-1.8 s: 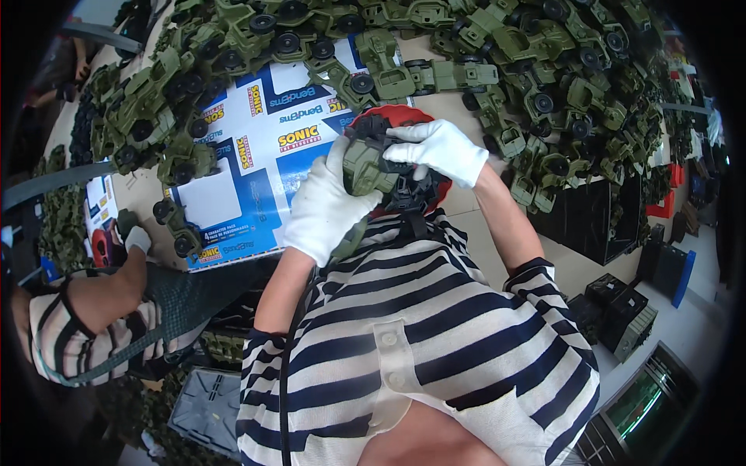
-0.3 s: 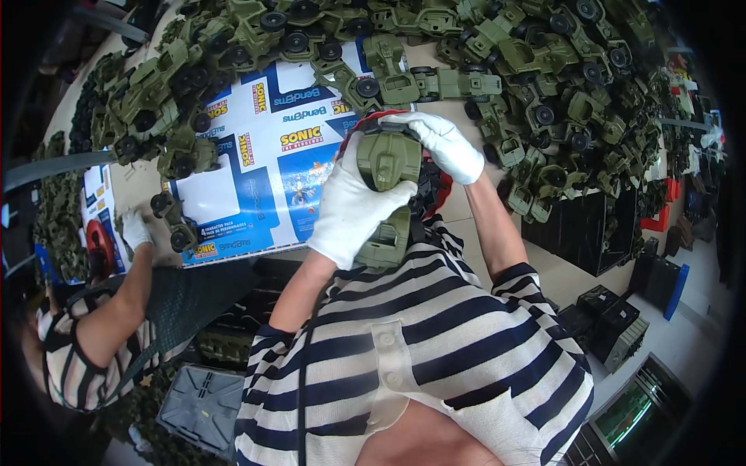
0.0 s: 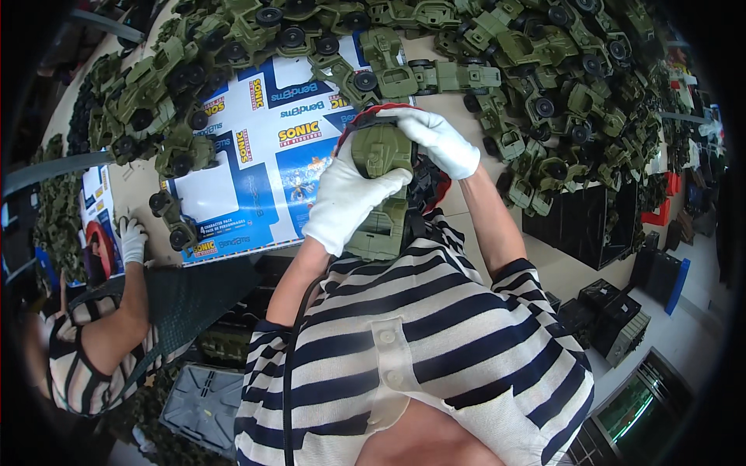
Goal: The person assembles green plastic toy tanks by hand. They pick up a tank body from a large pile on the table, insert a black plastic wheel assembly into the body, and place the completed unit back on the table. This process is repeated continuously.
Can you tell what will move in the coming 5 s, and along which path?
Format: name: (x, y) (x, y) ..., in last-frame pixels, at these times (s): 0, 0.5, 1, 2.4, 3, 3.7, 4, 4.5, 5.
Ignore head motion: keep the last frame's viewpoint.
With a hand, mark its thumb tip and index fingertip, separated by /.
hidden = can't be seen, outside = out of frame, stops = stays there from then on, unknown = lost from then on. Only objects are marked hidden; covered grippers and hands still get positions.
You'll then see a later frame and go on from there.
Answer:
green toy truck: (380, 190) (382, 190) (379, 205) (576, 34) stops
green toy truck: hidden hidden hidden (260, 73) (314, 152) (296, 147) (268, 145) (349, 203) (357, 200)
black plastic toy part: (375, 119) (378, 121) (376, 138) hidden hidden hidden hidden hidden hidden
black plastic toy part: hidden hidden hidden hidden hidden (417, 130) (428, 118) (369, 125) (369, 122)
left hand: (409, 176)/(388, 144) (395, 170)/(356, 133) (360, 151)/(367, 136) (279, 83)/(242, 57) (324, 185)/(289, 158) (285, 140)/(273, 157) (260, 134)/(242, 130) (359, 199)/(350, 143) (368, 195)/(357, 140)
right hand: (401, 114)/(381, 116) (404, 117)/(375, 116) (379, 170)/(385, 132) (608, 72)/(604, 68) (445, 129)/(450, 120) (413, 137)/(421, 129) (424, 123)/(426, 118) (399, 156)/(373, 125) (404, 145)/(385, 119)

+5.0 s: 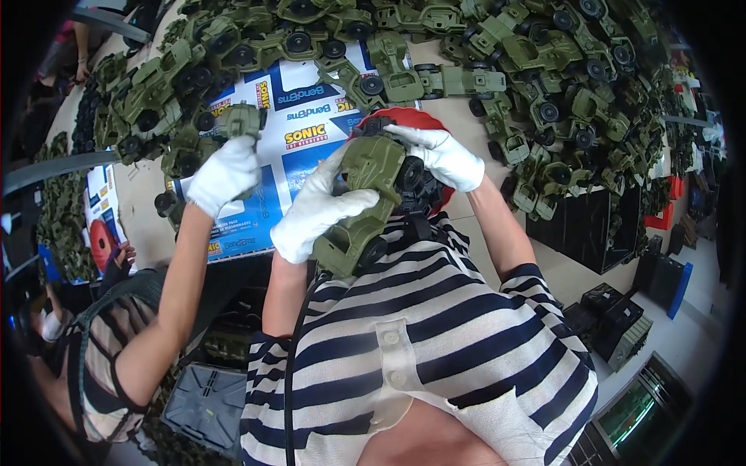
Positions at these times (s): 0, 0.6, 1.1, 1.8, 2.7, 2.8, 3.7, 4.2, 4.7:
green toy truck: (362, 204) (365, 200) (387, 190) (376, 200) hidden hidden hidden hidden hidden
green toy truck: hidden (255, 133) (255, 133) (255, 133) (255, 133) (255, 133) (305, 197) (288, 206) (366, 208)
black plastic toy part: hidden hidden hidden hidden hidden hidden (405, 143) (416, 131) (384, 132)
left hand: (374, 198)/(363, 144) (380, 189)/(368, 141) (404, 179)/(359, 127) (357, 141)/(355, 126) (273, 134)/(265, 127) (240, 149)/(224, 148) (320, 181)/(283, 154) (308, 195)/(283, 166) (389, 208)/(384, 161)
right hand: (410, 149)/(391, 123) (413, 138)/(390, 122) (406, 104)/(379, 117) (371, 148)/(377, 124) (689, 110)/(681, 111) (654, 100)/(648, 95) (413, 145)/(415, 140) (420, 133)/(421, 128) (419, 153)/(391, 132)

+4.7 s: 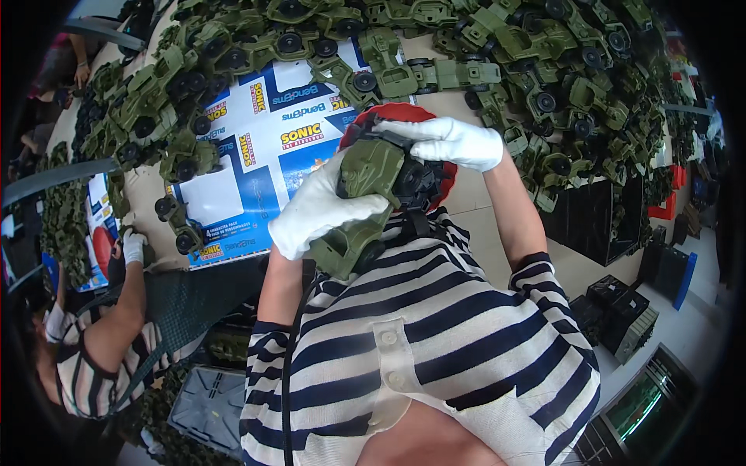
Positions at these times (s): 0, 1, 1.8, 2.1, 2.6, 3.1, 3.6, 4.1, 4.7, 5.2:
green toy truck: (359, 205) (369, 184) (376, 193) (482, 160) hidden hidden hidden hidden hidden hidden
green toy truck: hidden hidden hidden hidden hidden hidden (301, 95) (280, 128) (290, 226) (289, 226)
green toy truck: (189, 158) (189, 158) hidden hidden hidden (189, 148) (296, 132) (271, 143) stops
black plastic toy part: hidden hidden hidden hidden hidden hidden hidden hidden (422, 116) (446, 133)
left hand: (383, 204)/(377, 158) (400, 173)/(357, 130) (342, 137)/(345, 128) (420, 120)/(395, 79) (313, 126)/(307, 117) (193, 158)/(179, 159) (306, 155)/(263, 133) (286, 167)/(245, 122) (292, 219)/(248, 200) (300, 227)/(273, 189)
right hand: (411, 148)/(383, 128) (401, 114)/(374, 114) (365, 158)/(381, 125) (467, 176)/(467, 152) (670, 97)/(655, 88) (443, 146)/(440, 135) (423, 145)/(423, 134) (430, 137)/(431, 127) (408, 122)/(415, 113) (445, 141)/(447, 129)

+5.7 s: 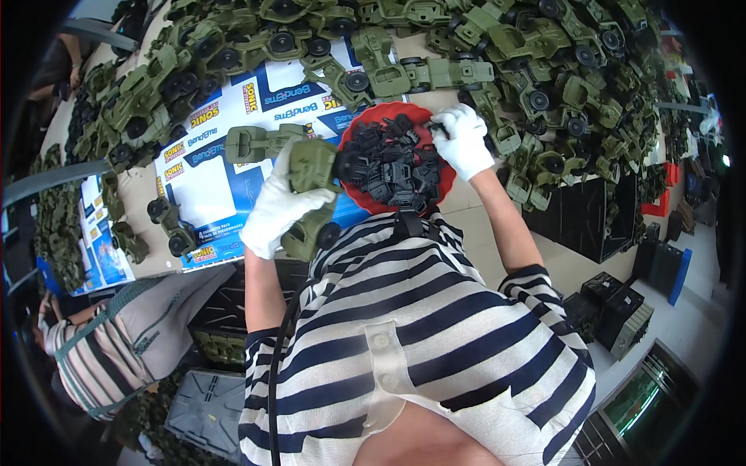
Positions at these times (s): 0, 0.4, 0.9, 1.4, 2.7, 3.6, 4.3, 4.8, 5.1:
green toy truck: (310, 198) (346, 204) (347, 202) (358, 203) (351, 158) (611, 97) hidden hidden hidden
green toy truck: (263, 143) (263, 143) (263, 143) (263, 143) (263, 143) (263, 143) (279, 161) (278, 173) (286, 164)
black plastic toy part: (438, 127) (384, 130) (382, 125) (374, 129) hidden hidden hidden hidden hidden
left hand: (328, 199)/(303, 141) (369, 210)/(363, 148) (373, 200)/(364, 146) (383, 199)/(376, 149) (327, 112)/(306, 97) (244, 140)/(237, 149) (250, 154)/(244, 157) (254, 196)/(230, 203) (298, 171)/(270, 141)
right hand: (434, 133)/(432, 117) (409, 142)/(398, 125) (407, 141)/(390, 121) (406, 145)/(383, 126) (362, 193)/(358, 147) (608, 105)/(608, 109) (588, 99)/(593, 115) (438, 136)/(441, 131) (404, 125)/(412, 119)

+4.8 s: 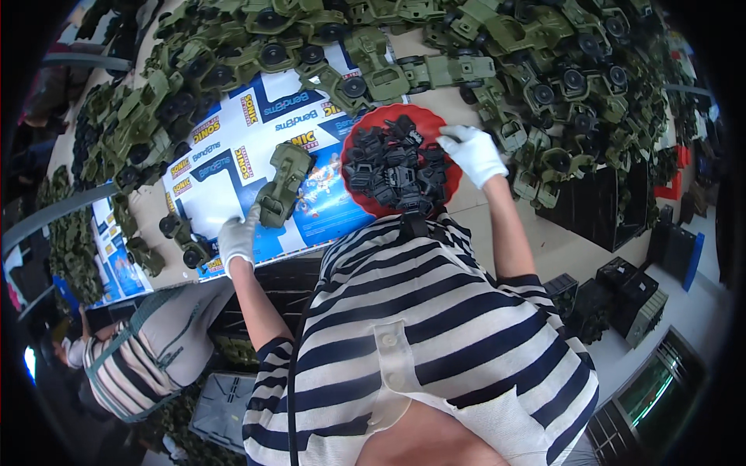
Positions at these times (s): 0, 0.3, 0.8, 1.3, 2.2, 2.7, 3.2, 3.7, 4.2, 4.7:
green toy truck: (283, 184) (289, 176) (328, 209) (343, 217) (350, 211) (372, 201) (371, 180) (491, 139) (536, 165) (501, 155)
black plastic toy part: hidden (404, 124) (368, 124) (366, 136) (368, 136) (361, 133) hidden hidden hidden hidden
left hand: (262, 206)/(239, 214) (303, 180)/(273, 151) (346, 212)/(341, 165) (366, 212)/(359, 178) (374, 197)/(360, 168) (372, 168)/(344, 123) (332, 125)/(329, 114) (349, 150)/(321, 136) (325, 169)/(314, 163) (328, 167)/(324, 161)
right hand: (440, 136)/(444, 130) (407, 126)/(415, 117) (385, 128)/(379, 108) (395, 133)/(373, 121) (393, 135)/(370, 130) (381, 140)/(364, 122) (363, 150)/(373, 117) (486, 153)/(506, 112) (533, 171)/(556, 139) (495, 166)/(509, 127)

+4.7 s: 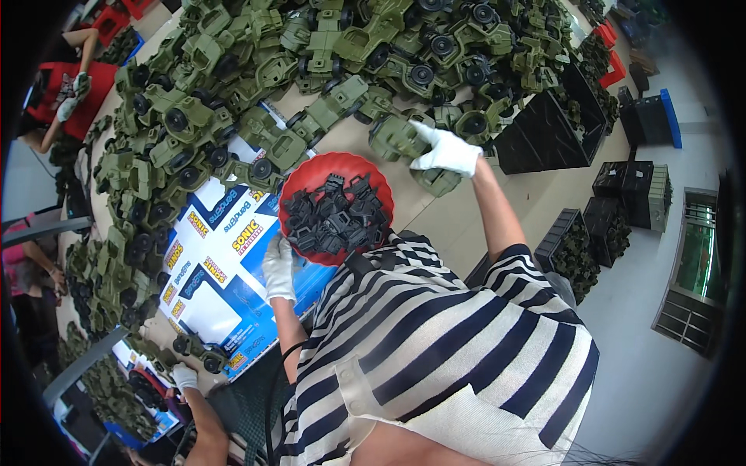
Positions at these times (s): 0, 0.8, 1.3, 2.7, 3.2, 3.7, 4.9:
green toy truck: (414, 154) (380, 144) (383, 154) stops
green toy truck: (248, 171) (248, 174) (242, 199) (264, 270) (244, 299) (286, 265) (302, 273)
black plastic toy part: hidden hidden (326, 188) (245, 242) (252, 223) (271, 201) (273, 214)
left hand: (284, 241)/(280, 237) (253, 168)/(252, 171) (247, 191)/(241, 197) (273, 253)/(242, 244) (250, 292)/(249, 240) (299, 260)/(262, 227) (306, 265)/(257, 221)
right hand: (415, 167)/(413, 122) (381, 164)/(386, 131) (326, 185)/(330, 176) (256, 243)/(244, 241) (255, 219)/(241, 206) (292, 207)/(275, 188) (276, 198)/(264, 213)

